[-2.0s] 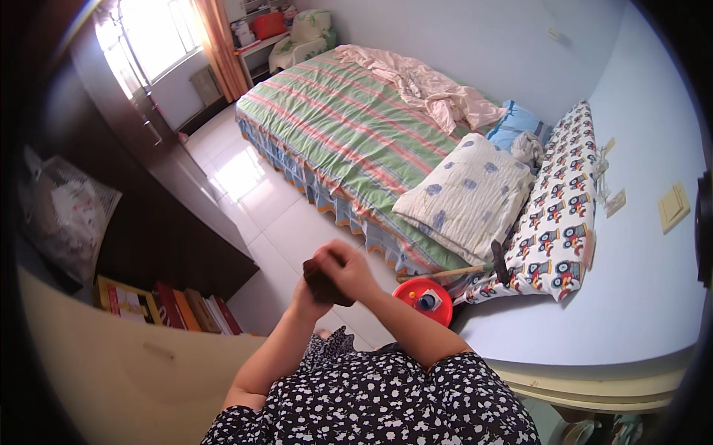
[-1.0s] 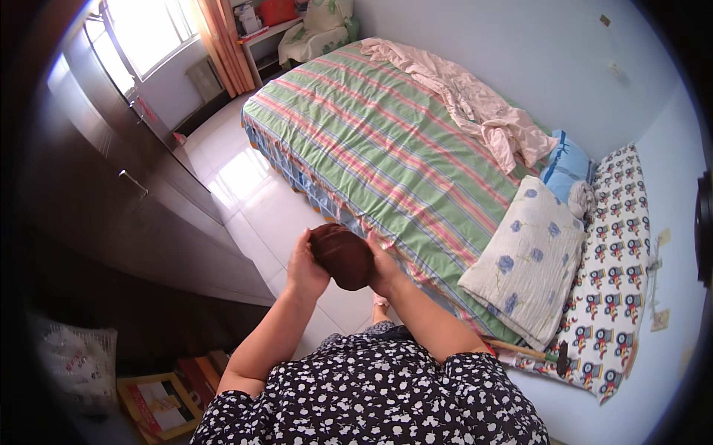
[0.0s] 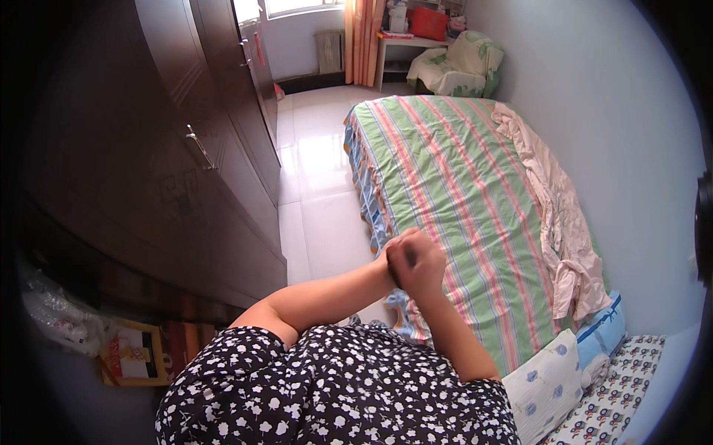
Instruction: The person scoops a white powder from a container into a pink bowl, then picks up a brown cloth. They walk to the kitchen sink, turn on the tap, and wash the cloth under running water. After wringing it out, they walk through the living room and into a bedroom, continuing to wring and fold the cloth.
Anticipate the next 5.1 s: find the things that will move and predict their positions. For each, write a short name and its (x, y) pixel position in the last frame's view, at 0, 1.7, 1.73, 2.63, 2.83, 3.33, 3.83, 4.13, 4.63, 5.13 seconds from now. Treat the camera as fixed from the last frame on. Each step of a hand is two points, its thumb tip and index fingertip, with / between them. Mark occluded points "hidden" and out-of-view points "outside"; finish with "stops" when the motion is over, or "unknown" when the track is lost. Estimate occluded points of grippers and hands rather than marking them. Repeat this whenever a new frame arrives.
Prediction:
brown cloth: (405, 258) (409, 237) (402, 231) (304, 124) (329, 105) (330, 79) (307, 44) (302, 46) (316, 35) (308, 23)
left hand: (406, 229)/(420, 239) (388, 207)/(404, 213) (381, 202)/(397, 206) (306, 125)/(314, 128) (316, 94)/(329, 91) (315, 78)/(325, 76) (300, 43)/(307, 44) (301, 45)/(305, 47) (308, 31)/(314, 29) (304, 23)/(310, 23)
right hand: (406, 237)/(412, 239) (422, 218)/(406, 218) (417, 213)/(401, 213) (294, 114)/(300, 115) (334, 88)/(329, 95) (337, 63)/(335, 65) (309, 34)/(310, 37) (297, 40)/(301, 41) (322, 32)/(316, 34) (298, 24)/(301, 24)

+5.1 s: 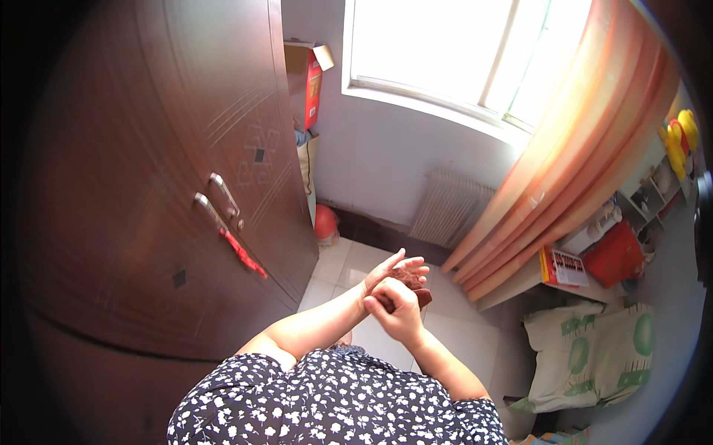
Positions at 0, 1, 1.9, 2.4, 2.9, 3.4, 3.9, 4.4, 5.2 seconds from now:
brown cloth: (405, 289) (455, 176) (511, 226) (468, 404) outside outside outside hidden hidden
left hand: (403, 249)/(420, 263) (445, 151)/(446, 154) (518, 217)/(519, 237) (493, 409)/(480, 413) outside outside unknown
right hand: (365, 300)/(375, 298) (472, 172)/(455, 172) (523, 218)/(523, 224) (487, 412)/(480, 420) outside outside unknown

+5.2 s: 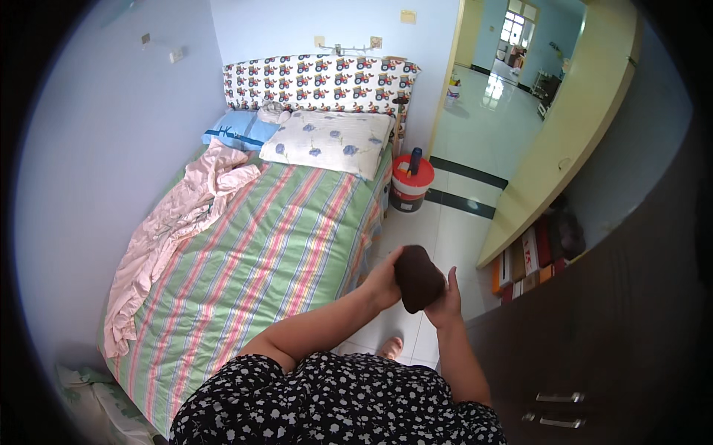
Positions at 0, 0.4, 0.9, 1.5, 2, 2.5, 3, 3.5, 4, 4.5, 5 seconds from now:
brown cloth: (419, 278) (453, 202) (458, 135) (498, 109) (498, 103) (500, 91) (511, 85) (522, 89) (525, 88) (542, 89) (554, 101)
left hand: (402, 248)/(419, 251) (433, 186)/(445, 196) (460, 125)/(465, 132) (492, 105)/(502, 111) (495, 99)/(499, 102) (498, 83)/(501, 87) (505, 80)/(510, 84) (521, 87)/(525, 90) (526, 82)/(527, 85) (545, 92)/(544, 93) (557, 102)/(558, 104)
right hand: (447, 267)/(428, 262) (460, 190)/(462, 188) (461, 120)/(465, 123) (507, 98)/(507, 99) (498, 96)/(500, 98) (506, 87)/(503, 89) (517, 82)/(517, 84) (526, 83)/(526, 86) (532, 89)/(529, 91) (538, 85)/(539, 86) (557, 98)/(558, 100)

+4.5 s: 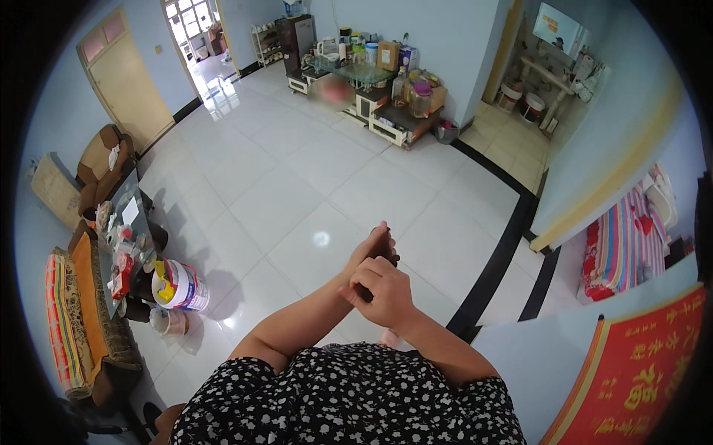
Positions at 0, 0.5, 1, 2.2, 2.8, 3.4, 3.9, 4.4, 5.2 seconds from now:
brown cloth: (379, 258) (434, 216) (443, 151) (469, 134) (446, 127) (461, 147) (466, 138) (469, 152) (488, 150)
left hand: (382, 222)/(388, 239) (433, 188)/(442, 199) (434, 133)/(442, 139) (468, 104)/(462, 112) (459, 117)/(466, 129) (458, 125)/(468, 134) (460, 131)/(474, 144) (468, 135)/(477, 144) (462, 137)/(468, 141)
right hand: (355, 277)/(366, 277) (439, 191)/(443, 197) (462, 143)/(462, 144) (499, 144)/(475, 140) (429, 130)/(432, 121) (488, 144)/(468, 140) (457, 135)/(469, 133) (482, 133)/(484, 142) (522, 143)/(508, 138)

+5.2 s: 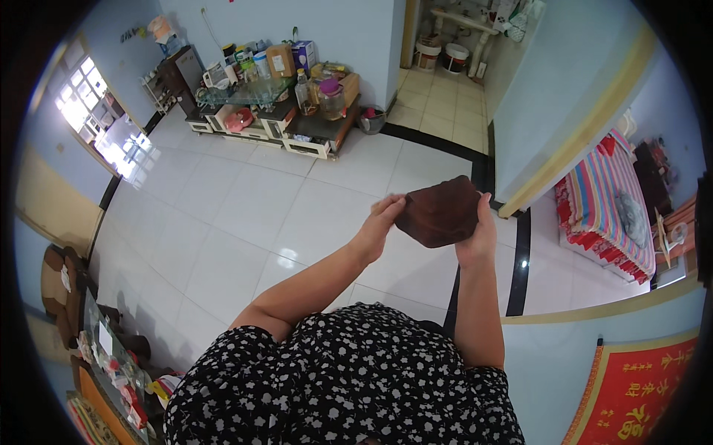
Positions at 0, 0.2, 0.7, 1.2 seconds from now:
brown cloth: (440, 212) (441, 209) (420, 213) (406, 208)
left hand: (398, 200)/(407, 198) (413, 201)/(412, 179) (393, 176)/(404, 174) (403, 170)/(414, 164)
right hand: (491, 195)/(466, 186) (482, 198)/(465, 188) (452, 208)/(461, 181) (424, 222)/(436, 190)

